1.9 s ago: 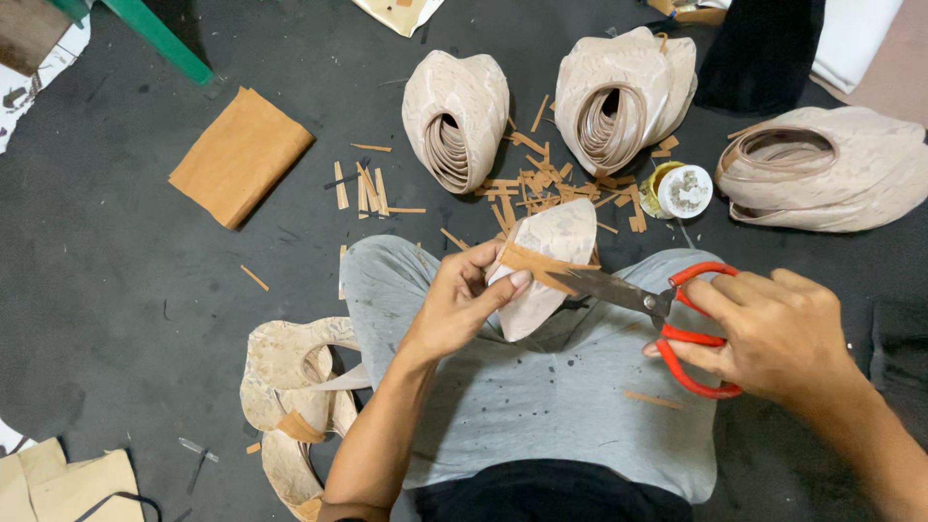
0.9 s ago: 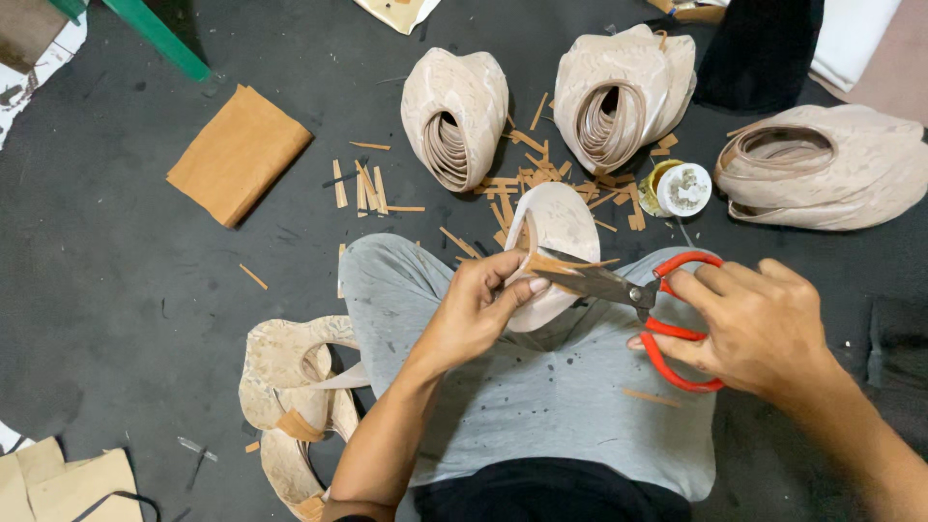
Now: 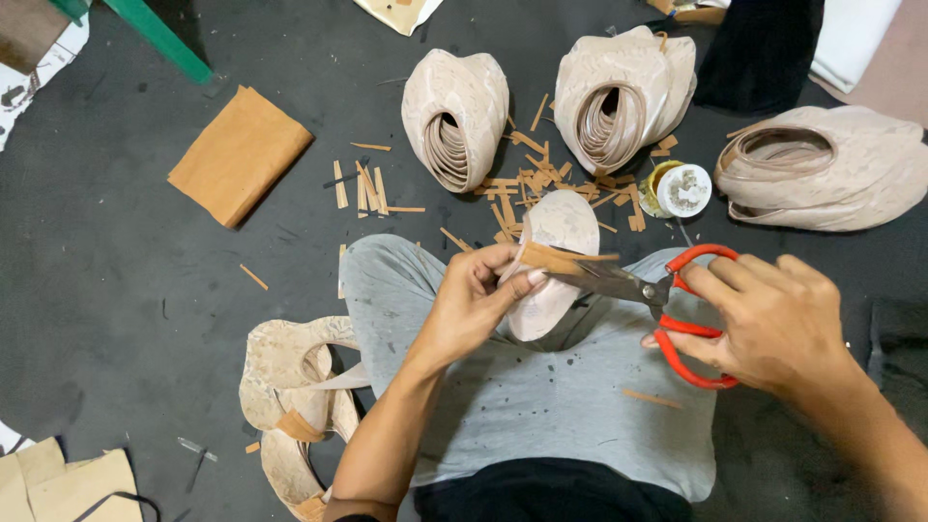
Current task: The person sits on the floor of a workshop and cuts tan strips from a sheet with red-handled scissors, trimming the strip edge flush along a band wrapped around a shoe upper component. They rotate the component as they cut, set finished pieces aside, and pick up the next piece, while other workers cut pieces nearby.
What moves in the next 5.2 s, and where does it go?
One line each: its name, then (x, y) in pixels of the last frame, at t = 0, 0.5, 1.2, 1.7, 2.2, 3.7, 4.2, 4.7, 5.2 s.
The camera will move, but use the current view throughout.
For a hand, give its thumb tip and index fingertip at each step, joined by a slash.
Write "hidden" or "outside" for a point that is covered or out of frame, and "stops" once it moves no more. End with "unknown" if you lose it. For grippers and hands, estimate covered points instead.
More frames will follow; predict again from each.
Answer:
red-handled scissors: (654, 293) (642, 292) (672, 288) (649, 297) (646, 295) (672, 296) (634, 286) (655, 281) (648, 285)
beige shoe upper with tan band: (551, 264) (560, 271) (544, 272) (555, 275) (553, 271) (502, 236) (457, 111) stops
left hand: (539, 280)/(550, 262) (554, 286)/(569, 269) (539, 286)/(538, 256) (550, 290)/(552, 255) (553, 292)/(553, 262) (465, 188)/(481, 205) (480, 135)/(471, 116) (354, 234)/(332, 209) (375, 384)/(366, 372)
right hand: (656, 343)/(698, 282) (637, 342)/(684, 287) (662, 342)/(705, 288) (644, 344)/(691, 293) (643, 341)/(692, 290) (646, 309)/(672, 295) (613, 295)/(625, 292) (622, 283)/(631, 281) (621, 297)/(630, 297)

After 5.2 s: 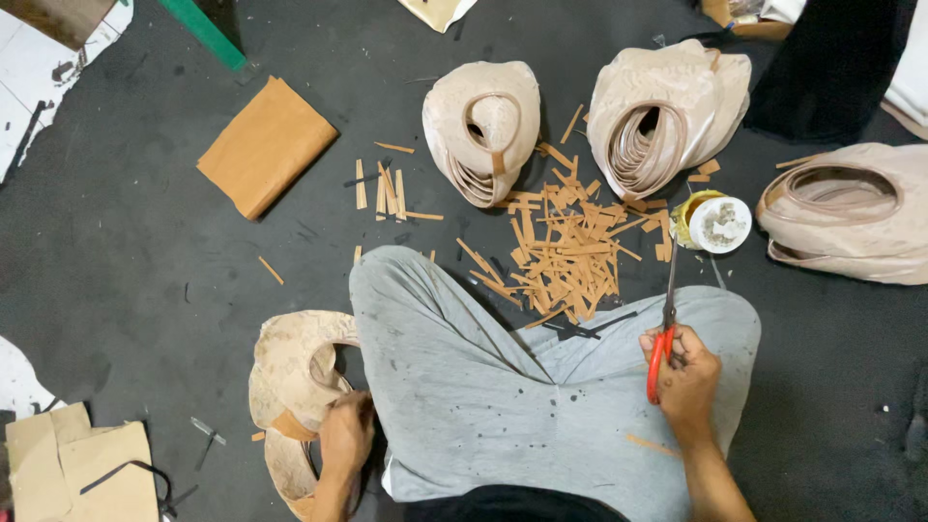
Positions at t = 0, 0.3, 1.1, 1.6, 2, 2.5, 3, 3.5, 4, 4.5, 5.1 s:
red-handled scissors: (668, 319) (662, 315) (655, 351) (643, 335) (673, 339) (697, 347) (670, 346) (667, 350) (659, 346) (713, 319) (658, 314)
beige shoe upper with tan band: (300, 374) (241, 315) (546, 276) (543, 292) (539, 268) (551, 286) (561, 287) (554, 282) (561, 279) (588, 285) (605, 384)
left hand: (378, 388)/(371, 375) (260, 326)/(242, 306) (546, 281)/(546, 251) (558, 296)/(546, 259) (549, 293)/(533, 252) (547, 308)/(555, 272) (559, 320)/(571, 280) (563, 322)/(578, 298) (573, 332)/(571, 321) (584, 325)/(590, 287) (593, 382)/(601, 326)
right hand: (638, 328)/(647, 329) (634, 323)/(641, 323) (626, 386)/(673, 357) (618, 368)/(675, 353) (642, 366)/(682, 347) (679, 394)/(733, 352) (661, 395)/(712, 348) (660, 398)/(714, 360) (658, 396)/(705, 356) (659, 358)/(682, 330) (634, 356)/(639, 329)

